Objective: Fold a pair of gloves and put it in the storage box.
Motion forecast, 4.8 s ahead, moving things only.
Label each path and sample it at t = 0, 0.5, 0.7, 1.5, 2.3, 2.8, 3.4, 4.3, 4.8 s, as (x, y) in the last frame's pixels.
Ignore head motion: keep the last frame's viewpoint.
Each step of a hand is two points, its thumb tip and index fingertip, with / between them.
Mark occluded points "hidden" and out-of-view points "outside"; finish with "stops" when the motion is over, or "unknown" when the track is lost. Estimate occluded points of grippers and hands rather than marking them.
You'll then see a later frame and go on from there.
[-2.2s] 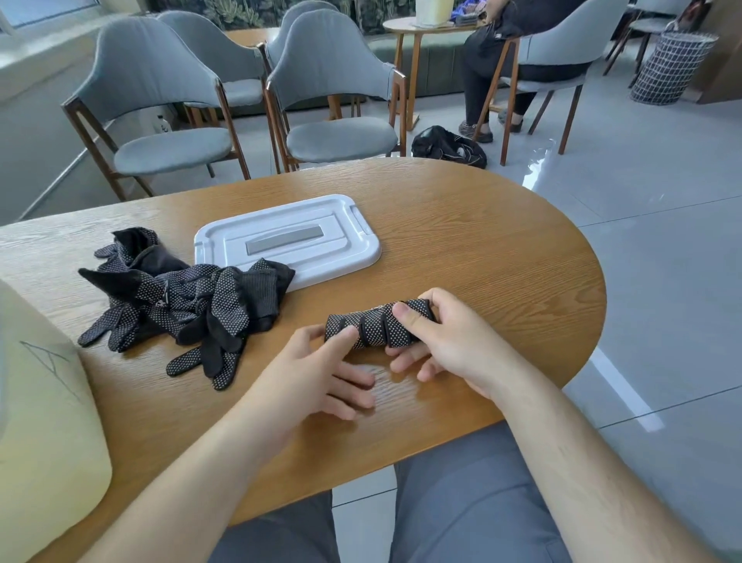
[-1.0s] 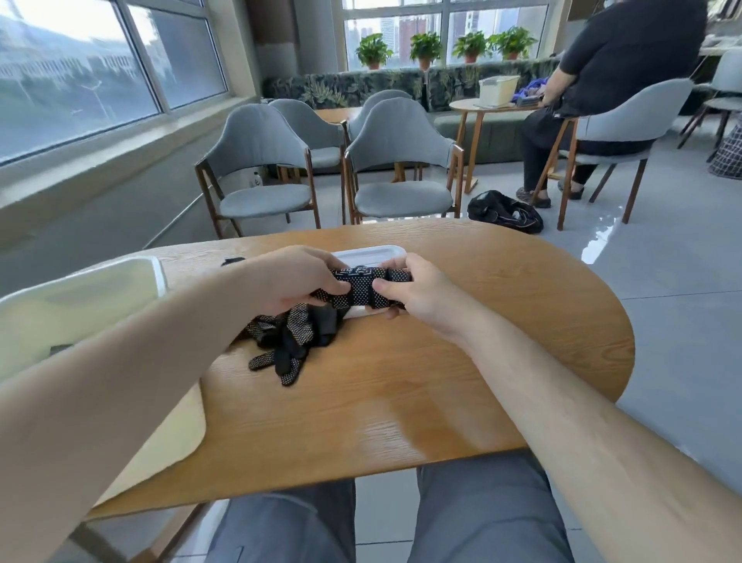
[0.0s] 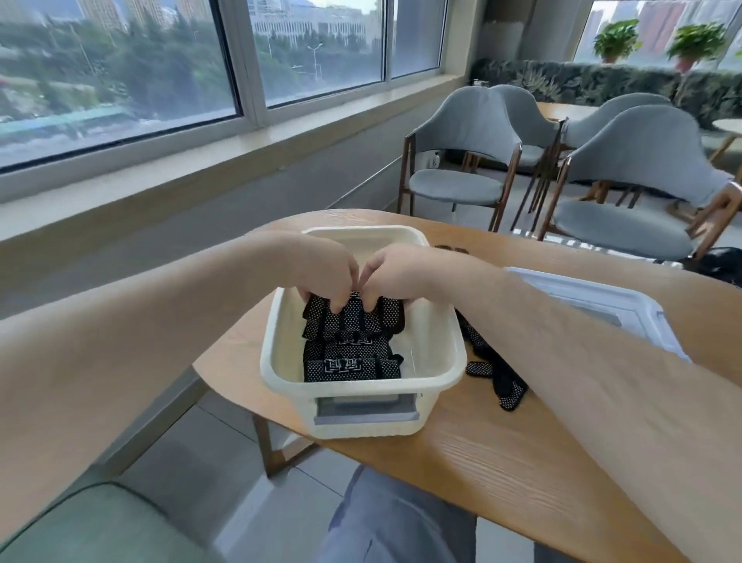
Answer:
folded pair of black dotted gloves: (354, 317) (346, 346) (346, 349) (361, 341) stops
black dotted work glove: (501, 374) (501, 374) (501, 374) (501, 374) (530, 365) (586, 358) (686, 403) (724, 430) (729, 479)
left hand: (337, 305)/(355, 290) (333, 345)/(333, 323) (329, 350)/(327, 333) (565, 268)/(566, 276) (520, 322)/(505, 329) (605, 350)/(587, 324) (702, 375)/(693, 360) (679, 459)/(696, 456) (695, 441)/(680, 440)
right hand: (367, 306)/(358, 293) (359, 341)/(360, 317) (355, 346)/(368, 336) (574, 288)/(568, 294) (549, 336)/(546, 332) (614, 349)/(609, 338) (727, 387)/outside (733, 490)/(730, 481) outside/(728, 478)

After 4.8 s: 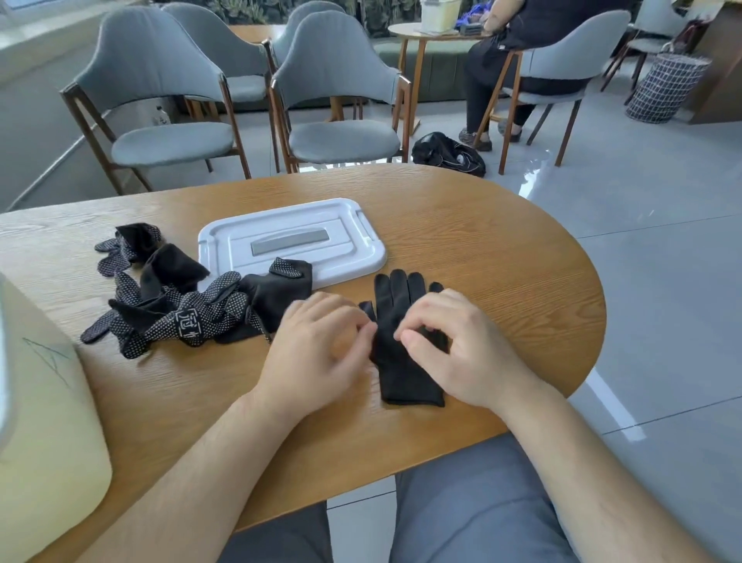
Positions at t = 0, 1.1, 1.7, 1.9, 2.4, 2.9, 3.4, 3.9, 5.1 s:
black dotted work glove: (406, 339) (403, 344) (403, 344) (403, 344) (403, 344) (403, 344) (403, 344) (412, 325) (418, 263)
black dotted work glove: (278, 295) (272, 283) (300, 260) (317, 247) (395, 249) (428, 230) (413, 331) (417, 318) (420, 263)
left hand: (371, 324)/(367, 328) (274, 259)/(264, 266) (246, 291)/(263, 258) (268, 234)/(275, 218) (371, 200)/(370, 211) (404, 262)/(397, 253) (400, 387)/(395, 377) (403, 351)/(391, 345) (405, 210)/(397, 199)
right hand: (407, 331)/(400, 341) (300, 274)/(299, 238) (331, 224)/(319, 213) (335, 225)/(325, 210) (418, 208)/(412, 206) (438, 269)/(433, 246) (432, 385)/(416, 370) (429, 360)/(426, 338) (459, 199)/(467, 199)

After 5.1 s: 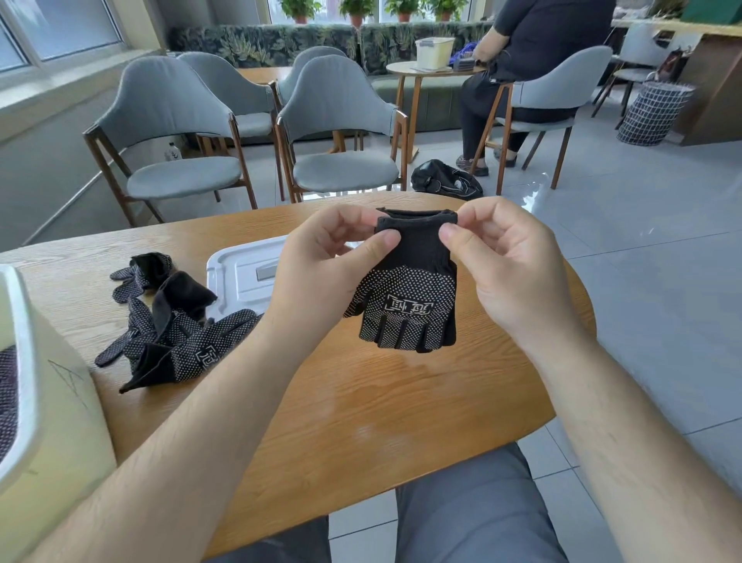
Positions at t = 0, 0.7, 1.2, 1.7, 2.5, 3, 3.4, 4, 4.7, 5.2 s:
black dotted work glove: (409, 286) (406, 291) (400, 225) (402, 343) (411, 380) (410, 383) (417, 371) stops
black dotted work glove: (408, 286) (405, 291) (400, 221) (402, 339) (406, 375) (405, 377) (409, 362) (414, 368) stops
left hand: (395, 238)/(388, 229) (388, 242)/(378, 207) (380, 226)/(372, 223) (381, 402)/(383, 389) (350, 337)/(354, 335) (353, 338)/(356, 328) (356, 339)/(357, 331) (391, 362)/(382, 355) (401, 371)/(396, 344) (403, 362)/(400, 338)
right hand: (444, 228)/(451, 228) (437, 232)/(450, 203) (427, 233)/(427, 211) (428, 395)/(421, 386) (369, 341)/(372, 340) (364, 347)/(368, 330) (405, 424)/(403, 420) (381, 309)/(380, 309) (407, 300)/(404, 300) (430, 291)/(426, 289)

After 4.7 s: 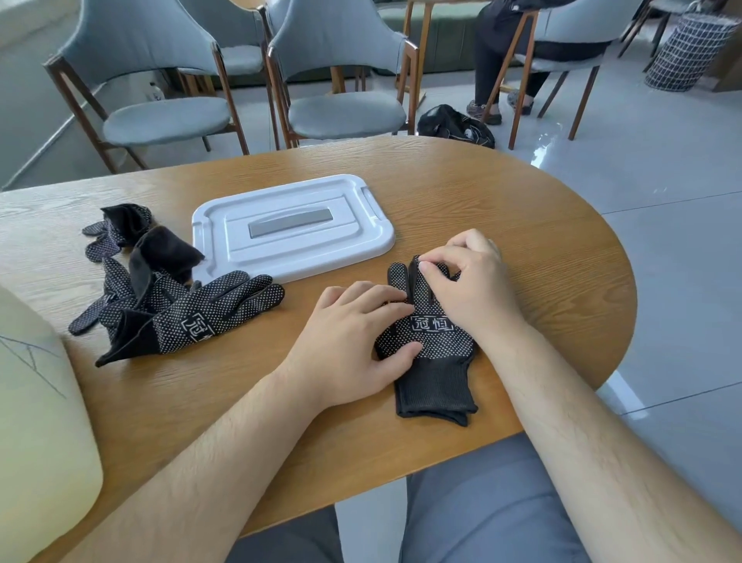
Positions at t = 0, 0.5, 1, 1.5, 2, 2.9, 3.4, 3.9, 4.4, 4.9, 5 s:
left hand: (418, 342)/(410, 310) (420, 331)/(416, 304) (449, 333)/(435, 305) (450, 332)/(436, 304) (450, 332)/(437, 309) stops
right hand: (422, 260)/(419, 260) (450, 250)/(443, 247) (435, 262)/(433, 247) (431, 264)/(424, 261) (435, 258)/(436, 245) (435, 261)/(436, 247) (453, 278)/(453, 283) (467, 283)/(454, 272) (455, 281)/(461, 253) (456, 264)/(453, 252) (452, 262)/(449, 250)

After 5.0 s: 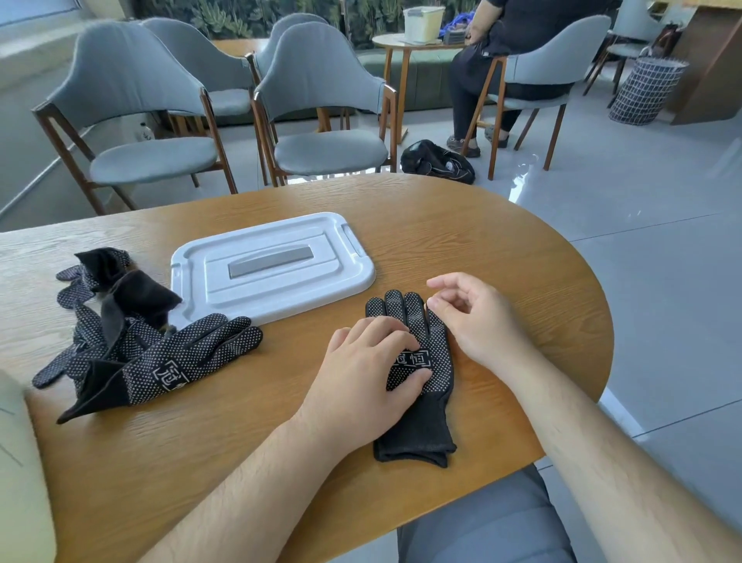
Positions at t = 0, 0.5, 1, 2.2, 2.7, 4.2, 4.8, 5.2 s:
black dotted work glove: (415, 376) (415, 376) (415, 376) (405, 358) (406, 359) (410, 364) (405, 354) (392, 343)
black dotted work glove: (415, 371) (415, 369) (415, 370) (407, 356) (407, 356) (412, 364) (407, 354) (393, 343)
left hand: (429, 369)/(417, 349) (428, 368)/(417, 349) (425, 370)/(416, 351) (399, 389)/(389, 367) (397, 399)/(397, 379) (392, 355)/(389, 339) (403, 372)/(390, 339) (383, 322)/(374, 339)
right hand: (431, 298)/(428, 286) (436, 297)/(427, 286) (434, 296)/(430, 292) (429, 376)/(420, 362) (423, 403)/(416, 369) (430, 339)/(424, 345) (415, 327)/(418, 337) (417, 321)/(417, 323)

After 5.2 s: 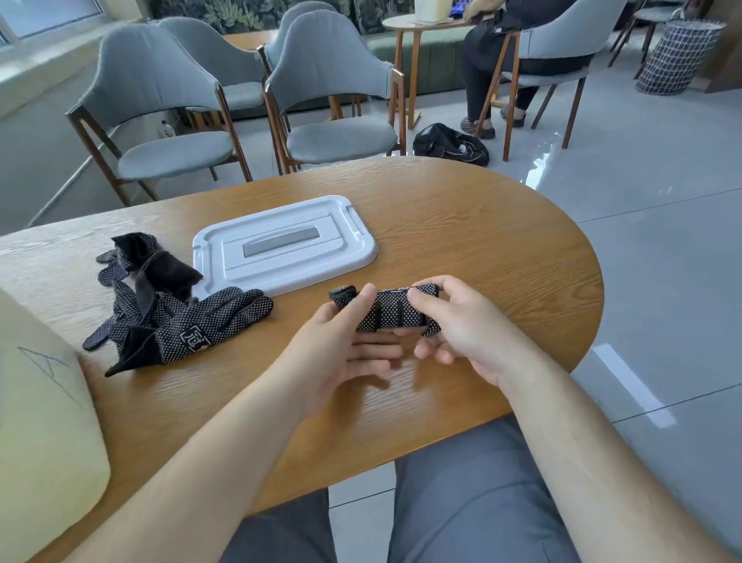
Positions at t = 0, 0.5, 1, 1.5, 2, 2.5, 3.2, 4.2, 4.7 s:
black dotted work glove: (387, 310) (380, 277) (206, 245) outside outside outside stops
black dotted work glove: (387, 309) (380, 276) (206, 243) outside outside outside stops
black dotted work glove: (190, 331) (190, 331) (190, 331) (190, 331) (190, 331) (190, 331) (206, 318) (267, 327) (281, 295)
left hand: (377, 289)/(373, 308) (361, 268)/(364, 257) (174, 229)/(186, 225) outside outside outside (207, 327)/(186, 311) (244, 312)/(270, 289) (254, 282)/(244, 284)
right hand: (409, 289)/(411, 292) (418, 254)/(409, 274) (225, 217)/(239, 200) outside outside outside (232, 309)/(238, 286) (251, 294)/(257, 276) (300, 258)/(286, 244)

